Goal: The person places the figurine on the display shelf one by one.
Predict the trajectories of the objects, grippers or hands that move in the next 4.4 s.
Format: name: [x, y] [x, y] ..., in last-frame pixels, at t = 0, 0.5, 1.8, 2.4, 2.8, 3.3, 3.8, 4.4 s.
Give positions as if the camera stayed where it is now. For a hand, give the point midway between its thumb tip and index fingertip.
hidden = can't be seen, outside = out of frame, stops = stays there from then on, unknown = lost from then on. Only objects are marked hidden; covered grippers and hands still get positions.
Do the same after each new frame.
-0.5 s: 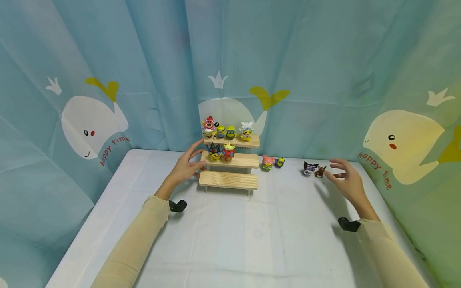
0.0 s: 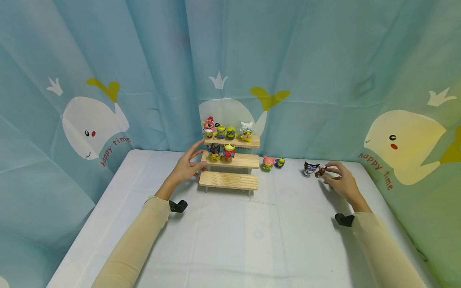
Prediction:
small brown figurine: [321, 172] [320, 173] [321, 172] [330, 165] [336, 161] [330, 157] [309, 151] [285, 146]
right hand: [333, 170] [330, 171] [332, 170] [342, 164] [349, 160] [344, 157] [321, 150] [296, 144]

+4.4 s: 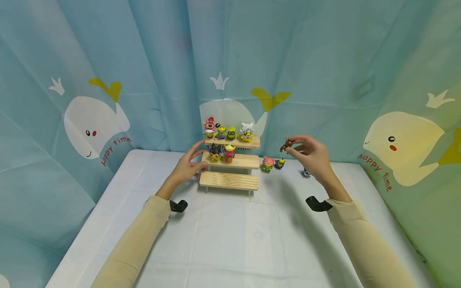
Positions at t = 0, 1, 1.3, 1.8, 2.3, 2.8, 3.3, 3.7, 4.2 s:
small brown figurine: [285, 146] [251, 152] [246, 155] [242, 157] stops
right hand: [296, 145] [261, 151] [254, 153] [250, 154] [250, 154] [249, 154] [250, 155] [256, 156] [279, 159]

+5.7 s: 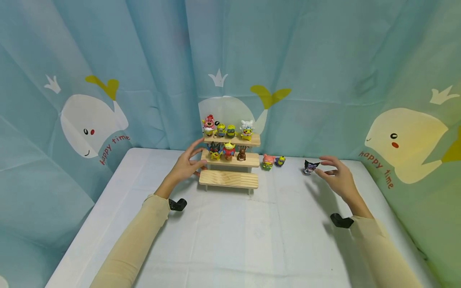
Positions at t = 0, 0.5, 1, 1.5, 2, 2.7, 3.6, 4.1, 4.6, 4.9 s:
black-eared purple Kuromi figurine: [310, 167] [310, 167] [311, 167] [311, 167] [311, 166] [313, 162] [311, 162] [292, 164] [263, 166] [247, 168]
right hand: [327, 164] [322, 165] [318, 165] [318, 166] [317, 166] [320, 162] [318, 163] [299, 164] [270, 166] [254, 169]

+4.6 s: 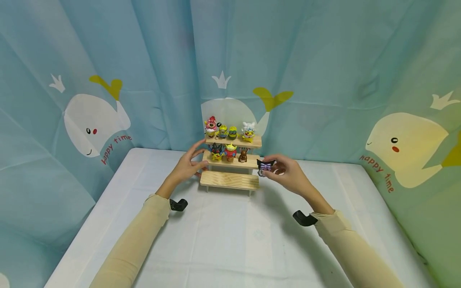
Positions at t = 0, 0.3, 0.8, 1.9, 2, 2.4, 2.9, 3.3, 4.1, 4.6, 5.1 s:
black-eared purple Kuromi figurine: [265, 167] [249, 170] [229, 171] [217, 173] stops
right hand: [272, 168] [256, 170] [236, 172] [224, 173] [224, 173] [224, 174] [232, 175] [246, 174] [291, 177] [299, 173] [298, 163]

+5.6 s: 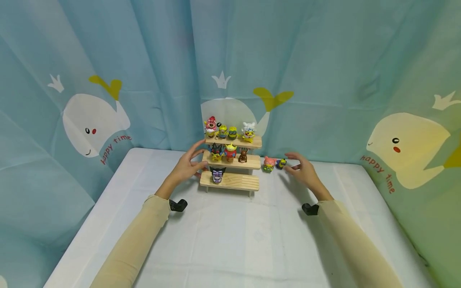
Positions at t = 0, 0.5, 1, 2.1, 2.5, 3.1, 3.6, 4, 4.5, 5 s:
green alien figurine in dark blue outfit: [282, 163] [281, 164] [281, 163] [288, 164] [292, 165] [287, 168] [266, 168] [250, 170] [237, 174] [233, 175]
right hand: [294, 160] [291, 162] [292, 162] [297, 162] [302, 164] [297, 167] [277, 167] [260, 169] [246, 173] [241, 174]

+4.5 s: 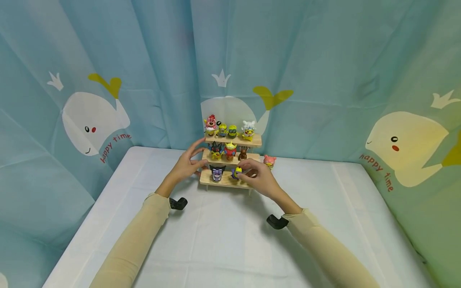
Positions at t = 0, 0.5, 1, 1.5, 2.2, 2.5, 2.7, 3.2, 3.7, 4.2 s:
right hand: [246, 171] [241, 173] [240, 173] [239, 174] [242, 174] [251, 177] [259, 178] [279, 179] [287, 177] [287, 170]

